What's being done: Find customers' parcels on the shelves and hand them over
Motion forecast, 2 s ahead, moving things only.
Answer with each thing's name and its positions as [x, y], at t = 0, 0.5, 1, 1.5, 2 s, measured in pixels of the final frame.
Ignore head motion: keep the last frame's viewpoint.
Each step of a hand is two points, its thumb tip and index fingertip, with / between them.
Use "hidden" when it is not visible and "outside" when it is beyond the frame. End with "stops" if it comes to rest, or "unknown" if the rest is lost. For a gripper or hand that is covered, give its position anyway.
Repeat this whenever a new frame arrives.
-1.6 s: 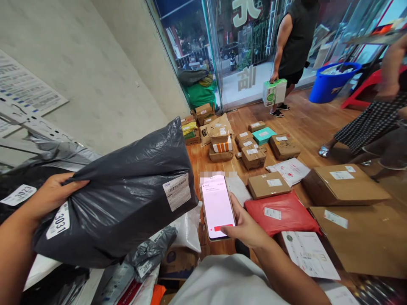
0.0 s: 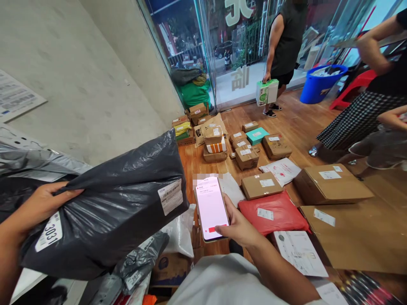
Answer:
large dark gray mailer bag labeled 3031: [109, 212] [127, 202] [160, 193] [175, 180] [174, 172]
smartphone: [212, 208] [220, 192] [233, 191] [217, 175] hidden
left hand: [86, 191]/[85, 186] [112, 178]/[107, 178] [150, 181]/[148, 183] [165, 174]/[164, 177] [166, 168]/[166, 171]
right hand: [215, 231]/[213, 194] [226, 198]/[222, 182] [231, 177]/[230, 184] [223, 166]/[219, 168] unknown

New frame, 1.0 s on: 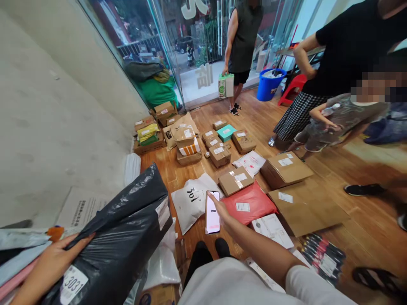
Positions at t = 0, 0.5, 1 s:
large dark gray mailer bag labeled 3031: [114, 246] [140, 210] [138, 198]
smartphone: [212, 212] [192, 196] hidden
left hand: [92, 236]/[92, 235] [123, 209]/[123, 211] [126, 195]/[127, 198]
right hand: [209, 196]/[208, 202] [198, 184]/[194, 186] unknown

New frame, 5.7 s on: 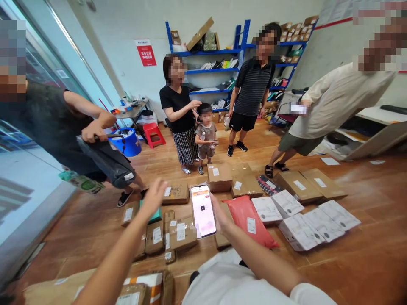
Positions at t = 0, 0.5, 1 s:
smartphone: [203, 211] [211, 213] [198, 214]
left hand: [165, 183]/[163, 179] [200, 194]/[205, 195] [184, 195]/[191, 195]

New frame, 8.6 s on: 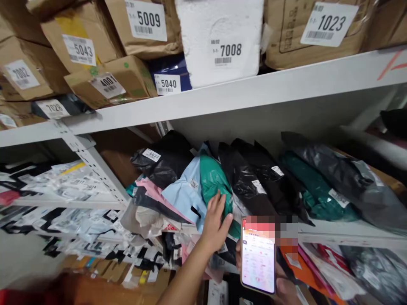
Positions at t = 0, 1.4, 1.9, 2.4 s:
smartphone: hidden [186, 202] [186, 203] [173, 215]
green mailer bag labeled 1006: [215, 186] [211, 197] stops
light blue mailer bag: [186, 192] [185, 172] [185, 171] [184, 176]
pink mailer bag: [156, 196] [156, 196] [155, 196] [147, 176]
left hand: [228, 216]/[227, 197] [145, 188]/[132, 184] [145, 199]/[149, 189] [154, 187]/[158, 179]

